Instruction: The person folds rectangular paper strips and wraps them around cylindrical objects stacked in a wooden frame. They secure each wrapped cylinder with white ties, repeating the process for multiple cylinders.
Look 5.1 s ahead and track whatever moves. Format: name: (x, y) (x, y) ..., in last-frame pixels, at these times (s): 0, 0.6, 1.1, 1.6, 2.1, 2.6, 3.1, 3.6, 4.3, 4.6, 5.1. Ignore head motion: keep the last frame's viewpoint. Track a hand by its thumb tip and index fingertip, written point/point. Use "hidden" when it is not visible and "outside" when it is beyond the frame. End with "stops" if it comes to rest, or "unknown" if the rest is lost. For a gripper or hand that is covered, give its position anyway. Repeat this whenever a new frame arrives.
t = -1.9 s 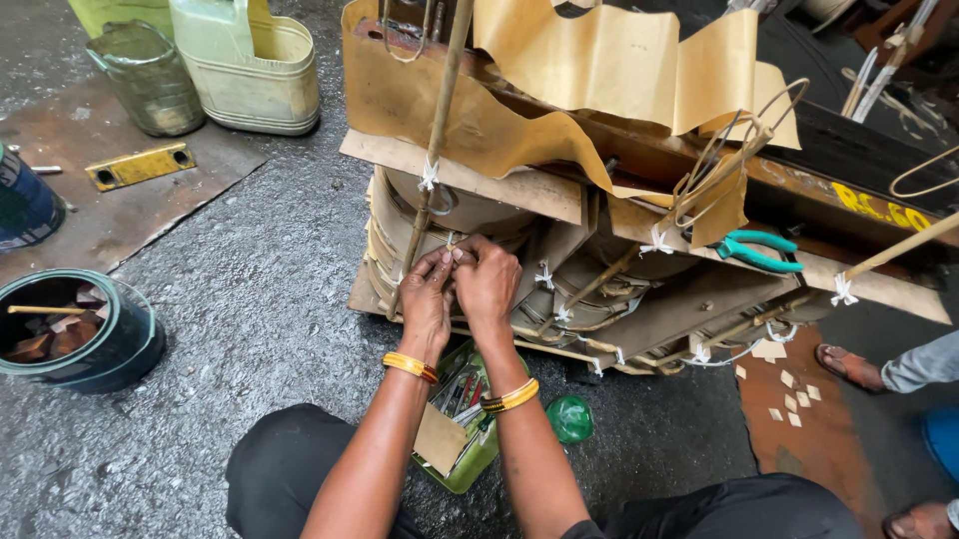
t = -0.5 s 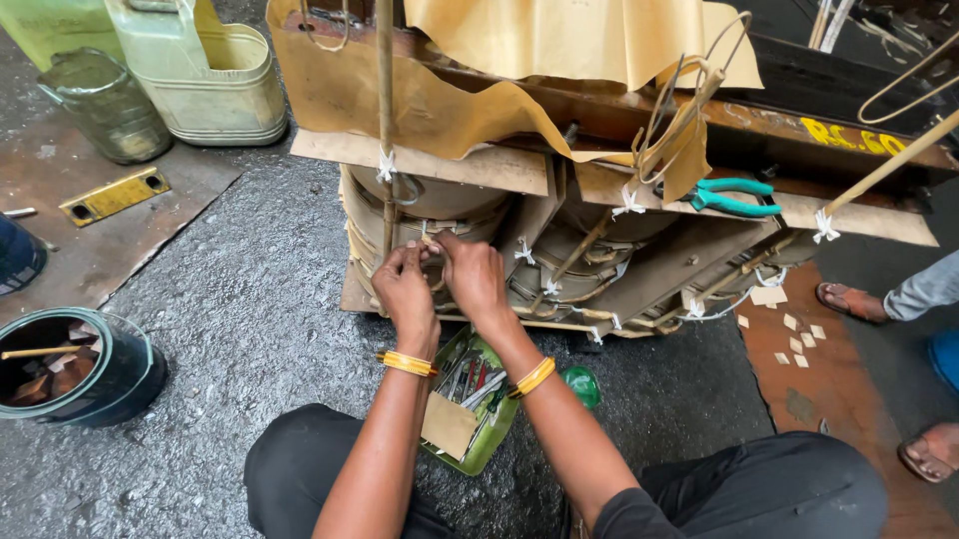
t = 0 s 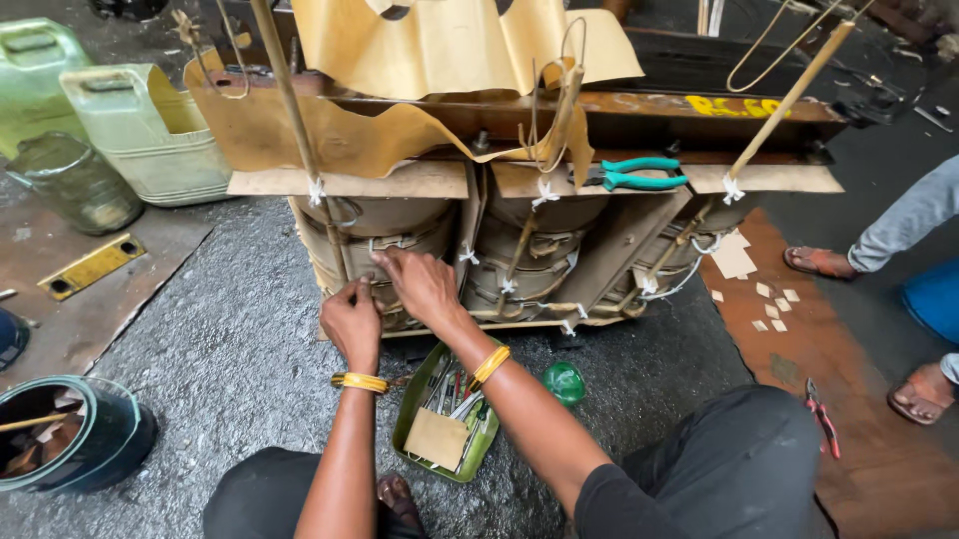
brown paper strip: hidden hidden (607, 101) (665, 109) (672, 192) (653, 365) (654, 386) (655, 410) (658, 413) stops
long brown paper sheet: (367, 138) (327, 135) (351, 103) (369, 120) (444, 147) stops
left hand: (364, 276)/(369, 276) (471, 139)/(478, 125) (494, 56)/(497, 52) (500, 48)/(526, 33) (477, 5)/(518, 1) (640, 382)/(641, 287) (603, 361)/(599, 347) (585, 388)/(609, 380) (610, 408)/(612, 370) (612, 404)/(610, 398) (607, 412)/(629, 403)
right hand: (377, 258)/(389, 259) (554, 159)/(566, 125) (669, 83)/(656, 82) (757, 112)/(751, 111) (764, 178)/(755, 174) (707, 354)/(696, 341) (721, 382)/(714, 367) (724, 422)/(714, 409) (720, 426)/(727, 387) (718, 425)/(712, 418) (734, 431)/(722, 425)

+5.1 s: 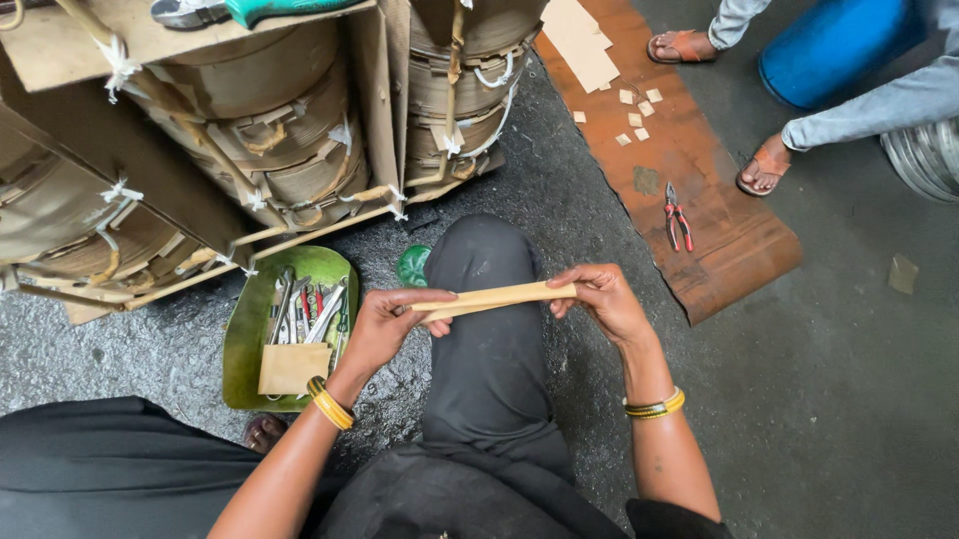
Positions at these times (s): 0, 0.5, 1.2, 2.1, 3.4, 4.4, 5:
brown paper strip: (491, 298) (495, 299) (494, 289) (519, 303) (410, 275) (468, 250) (403, 261)
left hand: (430, 311)/(450, 295) (428, 334)/(455, 311) (436, 313)/(441, 302) (469, 326)/(474, 313) (386, 302)/(410, 282) (433, 206)/(413, 170) (380, 204)/(376, 182)
right hand: (567, 286)/(554, 283) (563, 274)/(551, 276) (545, 277)/(546, 265) (500, 300)/(500, 269) (420, 387)/(442, 396) (448, 272)/(434, 249) (444, 283)/(414, 266)

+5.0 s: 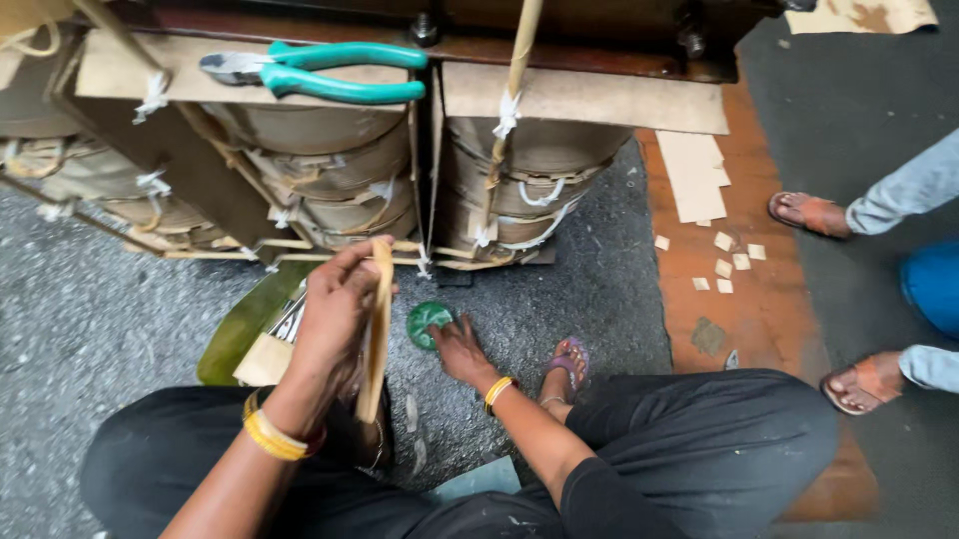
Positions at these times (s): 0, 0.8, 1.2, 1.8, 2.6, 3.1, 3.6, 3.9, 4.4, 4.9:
brown paper strip: (378, 329) (459, 313) (453, 302) (474, 313) (543, 283) (528, 244) (533, 256) (533, 255) (539, 264) (529, 263)
left hand: (380, 268)/(390, 245) (473, 262)/(474, 247) (471, 252)/(471, 240) (491, 265)/(494, 248) (511, 252)/(511, 229) (524, 237)/(519, 226) (522, 255)/(521, 243) (527, 256)/(524, 240) (530, 246)/(527, 231) (519, 245)/(522, 232)
right hand: (447, 351)/(426, 321) (417, 336)/(416, 319) (511, 296)/(517, 261) (541, 281)/(529, 260) (535, 241)/(527, 230) (524, 245)/(520, 238) (530, 256)/(525, 252) (531, 256)/(528, 254) (549, 279)/(550, 283) (532, 250)/(528, 260)

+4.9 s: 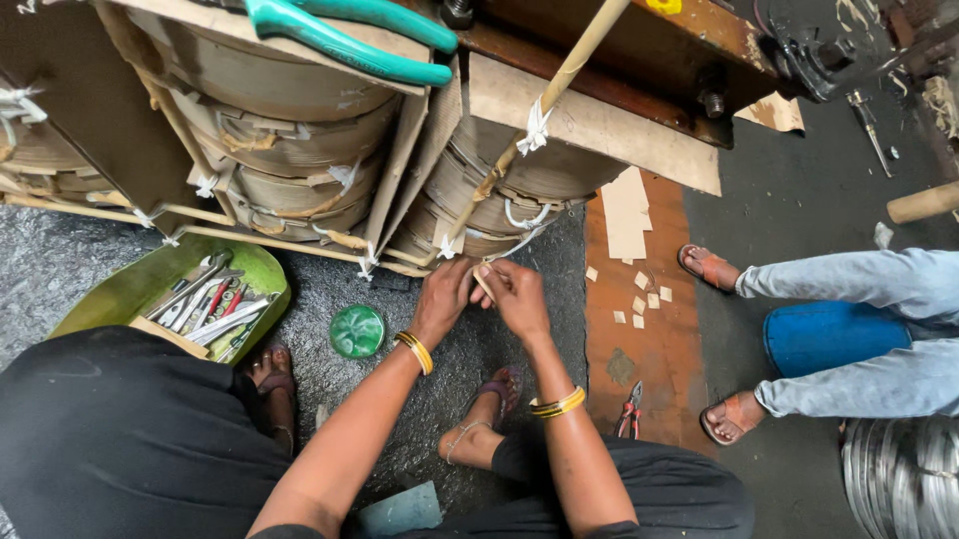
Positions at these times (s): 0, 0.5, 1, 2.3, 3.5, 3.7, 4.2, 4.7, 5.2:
brown paper strip: (484, 280) (489, 243) (493, 266) (495, 258) (498, 267) (501, 270) (506, 286) (498, 256) (501, 258)
left hand: (480, 260)/(485, 248) (483, 245)/(478, 242) (494, 252)/(490, 241) (491, 246)/(485, 241) (496, 257)/(499, 245) (493, 258)/(499, 244) (482, 261)/(493, 247) (495, 243)/(491, 242) (495, 251)/(497, 242)
right hand: (488, 267)/(481, 276) (489, 263)/(495, 256) (501, 280)/(512, 260) (525, 259)/(511, 262) (495, 277)/(505, 262) (500, 280)/(510, 274) (514, 283)/(512, 291) (521, 263)/(519, 255) (503, 253)/(503, 251)

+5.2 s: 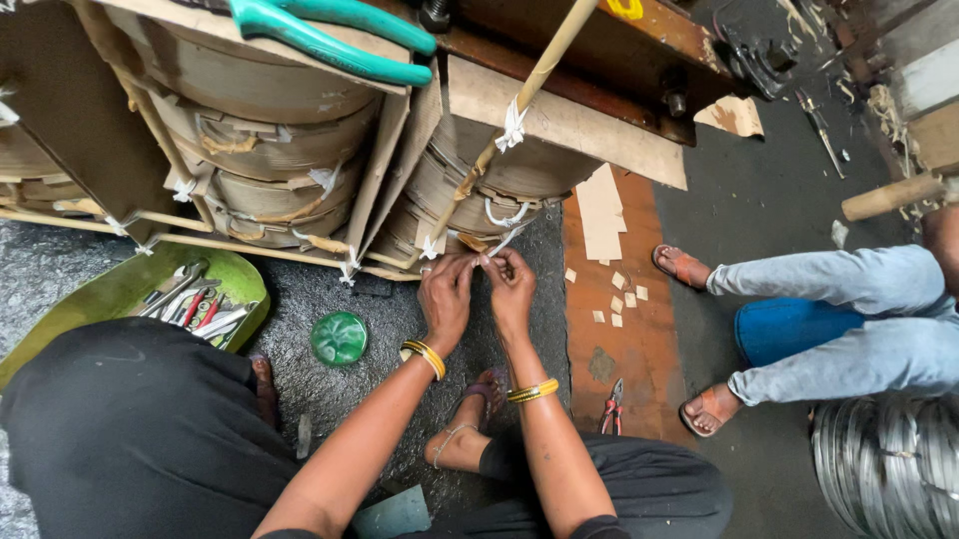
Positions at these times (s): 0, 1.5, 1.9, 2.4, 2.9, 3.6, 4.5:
left hand: (476, 251)/(478, 242) (471, 258)/(477, 250) (475, 250)/(473, 249) (477, 249)/(467, 246) (487, 252)/(489, 245) (482, 253)/(479, 247) (496, 249)/(493, 240)
right hand: (484, 254)/(484, 253) (487, 263)/(490, 285) (496, 257)/(483, 274) (484, 243)/(487, 239) (493, 267)/(498, 251) (495, 247)/(487, 266) (498, 261)/(497, 245)

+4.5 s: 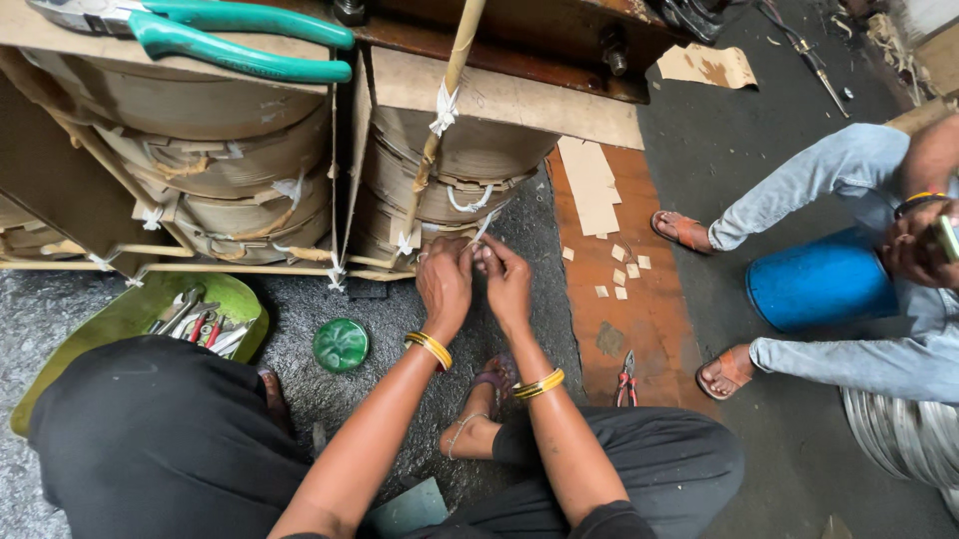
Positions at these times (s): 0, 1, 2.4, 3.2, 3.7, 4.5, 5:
brown paper strip: (475, 249) (462, 242) (461, 245) (469, 250) (470, 254) (466, 248) (456, 247)
right hand: (482, 249)/(480, 233) (481, 284)/(480, 277) (394, 353)/(410, 331) (459, 296)/(460, 278) (479, 294)/(470, 277) (479, 262)/(468, 247) (471, 246)/(470, 239)

